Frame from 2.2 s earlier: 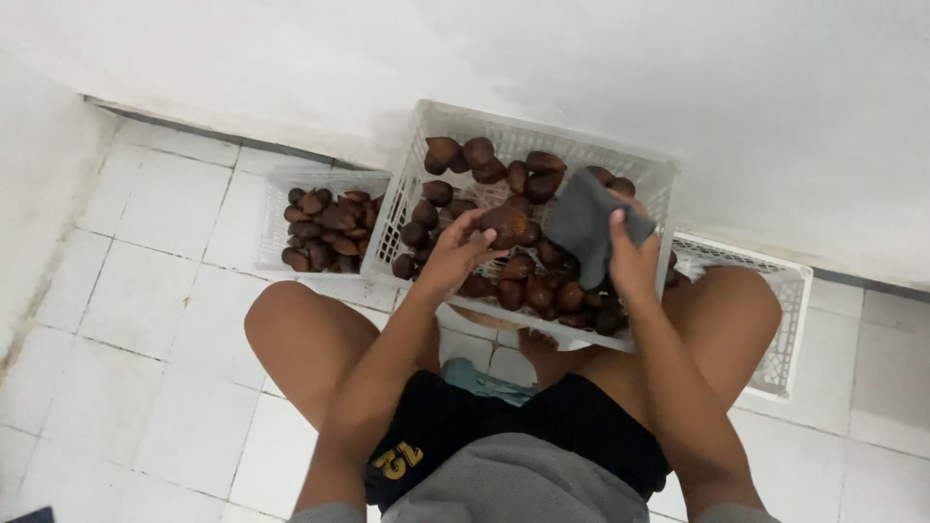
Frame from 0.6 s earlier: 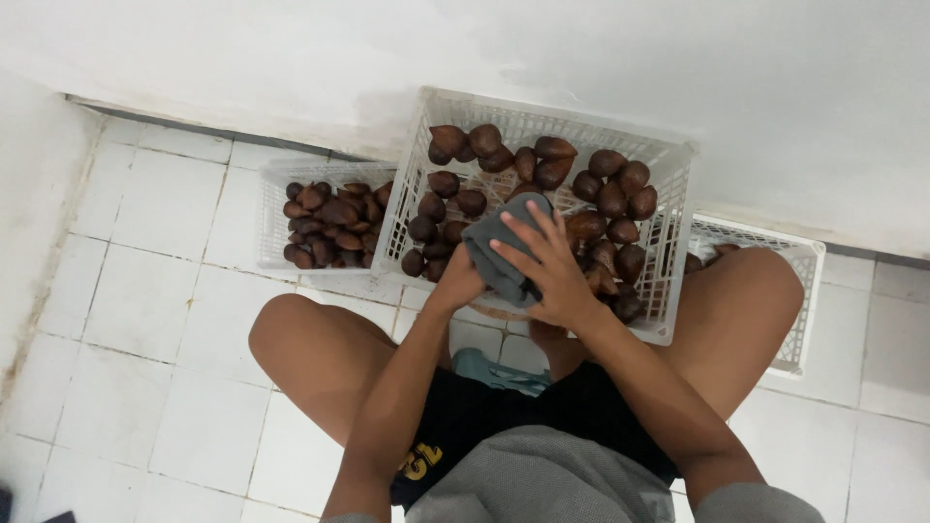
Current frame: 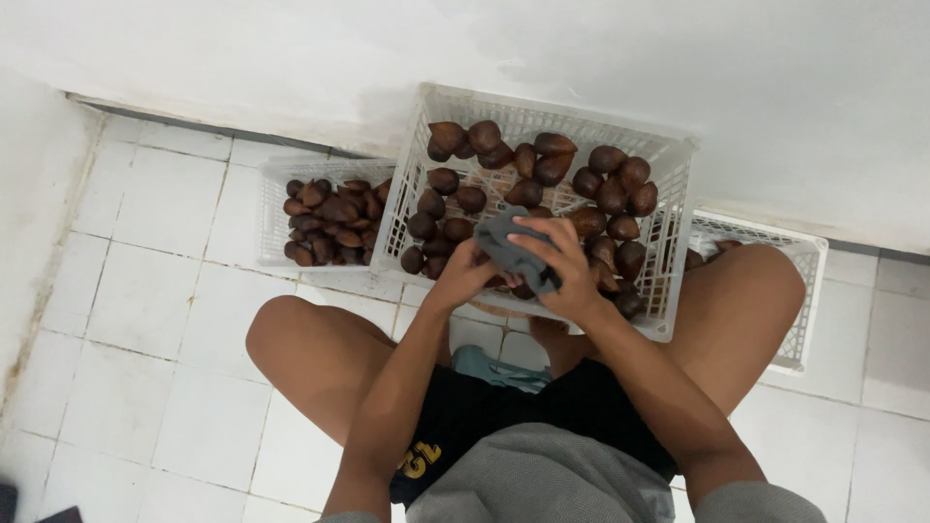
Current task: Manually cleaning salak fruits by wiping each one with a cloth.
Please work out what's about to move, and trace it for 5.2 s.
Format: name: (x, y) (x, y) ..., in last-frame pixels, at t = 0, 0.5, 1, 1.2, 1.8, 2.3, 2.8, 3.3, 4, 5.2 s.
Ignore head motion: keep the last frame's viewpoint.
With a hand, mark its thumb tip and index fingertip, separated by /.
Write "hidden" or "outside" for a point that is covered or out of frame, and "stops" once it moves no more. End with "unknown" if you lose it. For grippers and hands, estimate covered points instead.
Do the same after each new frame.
grey cloth: (511, 247) (509, 245) (556, 230) (551, 233) (533, 232) (548, 233) (516, 239) (499, 245) (508, 246) (542, 229)
brown salak fruit: hidden hidden (510, 237) (512, 239) (510, 238) (519, 245) (499, 252) hidden hidden (515, 237)
left hand: (512, 264)/(523, 239) (512, 256)/(510, 217) (510, 257)/(510, 219) (512, 257)/(512, 221) (521, 254)/(506, 223) (526, 266)/(513, 227) (529, 268)/(517, 230) (520, 261)/(510, 225) (518, 256)/(502, 224) (520, 255)/(516, 216)
right hand: (525, 283)/(510, 235) (534, 314)/(503, 240) (566, 218)/(559, 201) (556, 233)/(550, 203) (534, 239)/(532, 206) (546, 221)/(542, 229) (520, 247)/(511, 215) (528, 315)/(487, 245) (538, 313)/(507, 233) (544, 223)/(528, 221)

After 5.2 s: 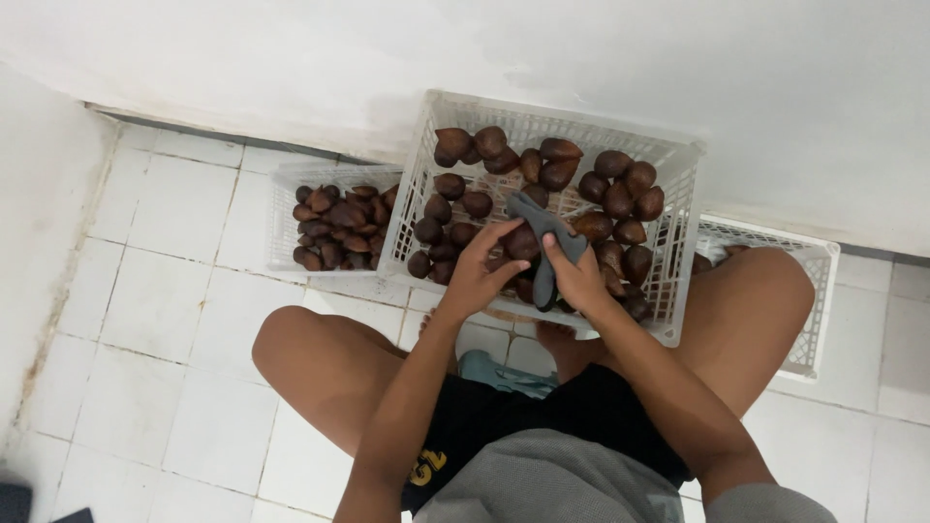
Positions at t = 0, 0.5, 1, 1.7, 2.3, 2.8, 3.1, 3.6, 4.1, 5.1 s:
grey cloth: (548, 234) (548, 237) (536, 239) (561, 234) (530, 239) (546, 240) (522, 244) (545, 237) (533, 241) (559, 247)
brown salak fruit: (522, 241) (526, 247) (519, 251) (530, 239) (510, 245) (524, 251) (524, 252) (525, 252) (518, 255) (537, 265)
left hand: (526, 259)/(522, 221) (530, 264)/(527, 228) (528, 262)/(523, 231) (528, 259)/(521, 211) (526, 252)/(510, 220) (531, 269)/(511, 242) (526, 264)/(509, 221) (531, 273)/(505, 248) (530, 269)/(505, 244) (543, 284)/(525, 271)
right hand: (550, 228)/(535, 226) (553, 235)/(550, 223) (538, 240)/(530, 211) (550, 224)/(559, 224) (529, 248)/(527, 214) (545, 231)/(539, 216) (552, 311)/(526, 227) (547, 236)/(541, 217) (538, 246)/(529, 214) (552, 221)/(560, 267)

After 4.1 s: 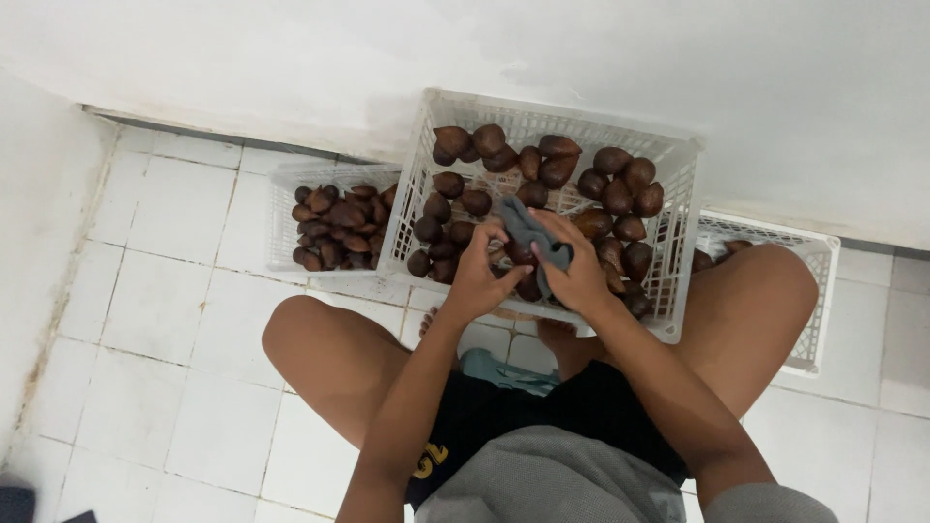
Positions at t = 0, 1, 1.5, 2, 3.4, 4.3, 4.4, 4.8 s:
grey cloth: (533, 237) (559, 243) (573, 219) (557, 229) (532, 238) (553, 234) (554, 234) (546, 235)
brown salak fruit: (519, 251) (538, 262) (532, 246) (531, 235) (513, 242) (530, 243) stops
left hand: (531, 265)/(505, 241) (543, 280)/(525, 268) (538, 268)/(514, 240) (537, 251)/(523, 213) (528, 244)/(523, 223) (541, 259)/(529, 224) (541, 260)/(531, 224) (538, 248)/(526, 229)
right hand: (538, 242)/(530, 210) (553, 217)/(561, 263) (591, 219)/(583, 203) (564, 215)/(557, 227) (531, 247)/(527, 205) (558, 222)/(544, 238) (558, 221)/(545, 243) (549, 237)/(542, 207)

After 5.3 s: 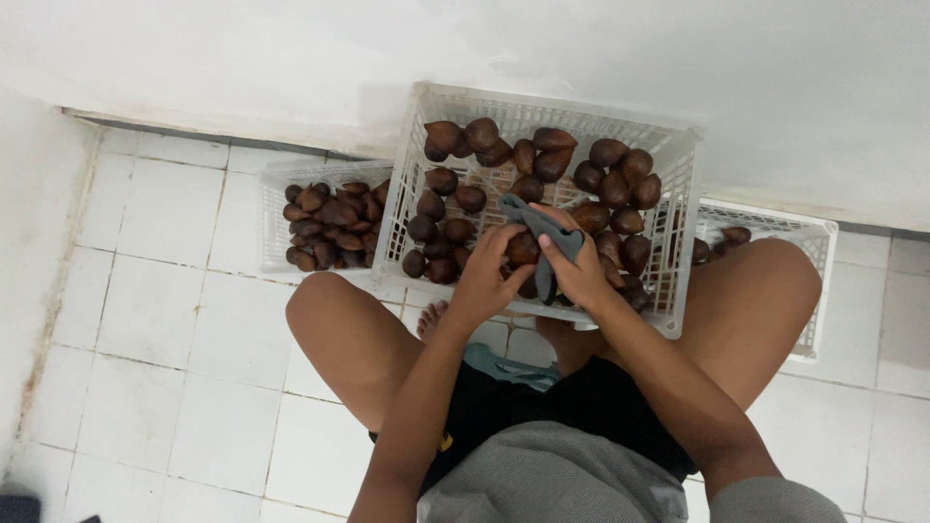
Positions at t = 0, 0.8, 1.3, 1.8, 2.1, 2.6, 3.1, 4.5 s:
grey cloth: (542, 232) (534, 235) (534, 235) (543, 229) (547, 229) (524, 235) (403, 227) (320, 234)
brown salak fruit: (522, 248) (513, 243) (511, 240) (520, 239) (504, 224) (415, 205) (230, 210) hidden
left hand: (533, 261)/(526, 226) (532, 253)/(521, 231) (528, 248)/(514, 225) (530, 253)/(517, 222) (503, 237)/(488, 206) (412, 221)/(397, 192) (234, 220)/(215, 207) (129, 228)/(122, 222)
right hand: (547, 229)/(534, 201) (532, 241)/(524, 205) (536, 237)/(526, 200) (543, 209)/(532, 237) (571, 217)/(553, 209) (545, 219)/(534, 203) (424, 222)/(432, 198) (290, 246)/(322, 248)

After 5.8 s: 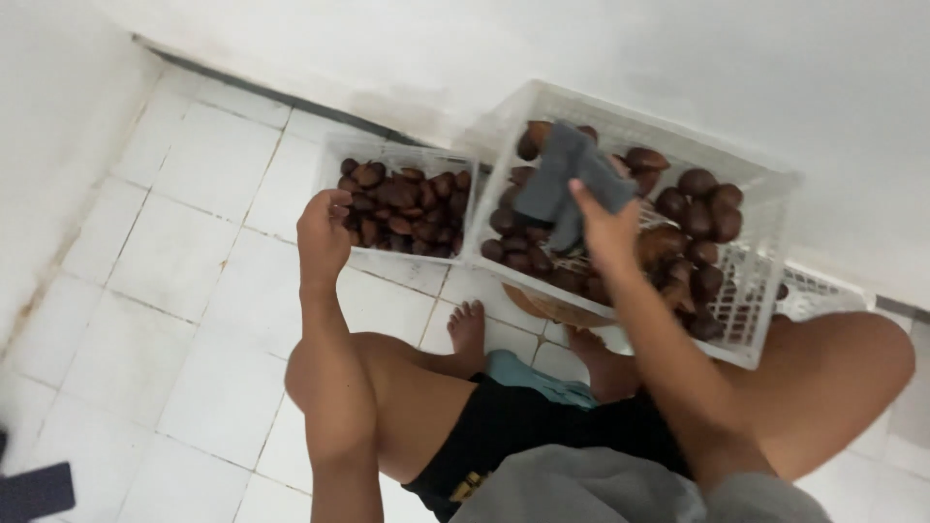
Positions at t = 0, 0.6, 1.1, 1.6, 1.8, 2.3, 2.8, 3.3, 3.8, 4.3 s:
grey cloth: (564, 180) (754, 234) (754, 231) (761, 235) (762, 233) (756, 229) (755, 236) (715, 236) (707, 239) (685, 234)
brown salak fruit: (570, 165) (570, 165) (570, 165) (570, 165) (570, 165) (572, 168) (573, 185) (648, 200) (613, 232) (650, 250)
left hand: (330, 217)/(349, 200) (558, 197)/(554, 187) (583, 177)/(559, 172) (556, 180)/(546, 192) (597, 178)/(559, 184) (590, 165)/(555, 177) (586, 180)/(568, 194) (675, 211)/(659, 187) (667, 244)/(661, 207) (678, 264)/(679, 228)
right hand: (565, 171)/(592, 167) (755, 221)/(796, 215) (766, 229)/(782, 209) (772, 231)/(785, 208) (772, 230)/(785, 208) (762, 228)/(777, 207) (767, 231)/(781, 209) (740, 229)/(736, 219) (711, 287)/(708, 225) (703, 208)/(688, 220)

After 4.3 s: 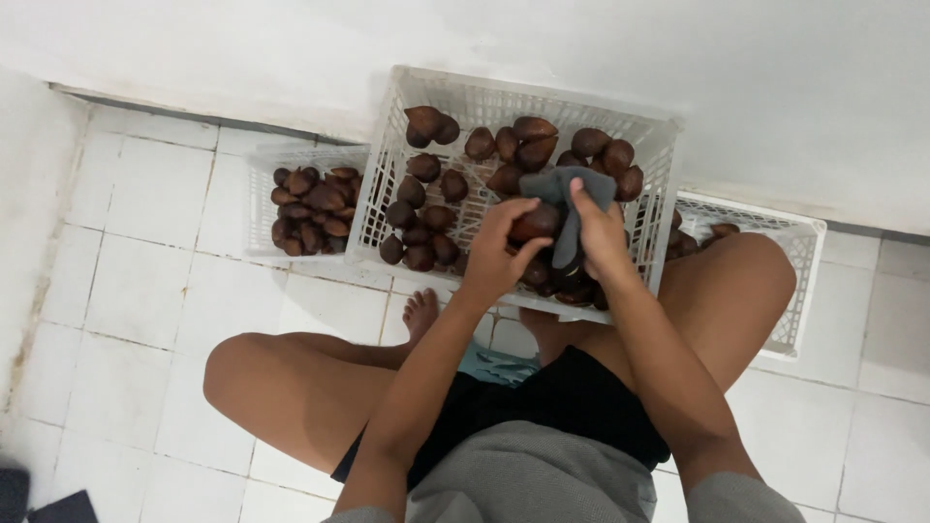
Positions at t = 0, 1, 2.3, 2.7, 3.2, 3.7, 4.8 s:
grey cloth: (568, 200) (574, 206) (575, 226) (578, 219) (562, 215) (546, 223) (521, 223)
brown salak fruit: (535, 222) (534, 220) (552, 238) (528, 229) (540, 232) (527, 225) (501, 240)
left hand: (546, 236)/(534, 201) (540, 234)/(522, 204) (557, 256)/(554, 218) (542, 242)/(527, 211) (533, 233)/(540, 212) (539, 240)/(521, 213) (525, 227)/(522, 196)
right hand: (573, 173)/(576, 185) (599, 195)/(601, 194) (588, 196)/(558, 202) (606, 217)/(603, 201) (573, 195)/(581, 199) (559, 207)/(541, 204) (513, 241)/(527, 186)

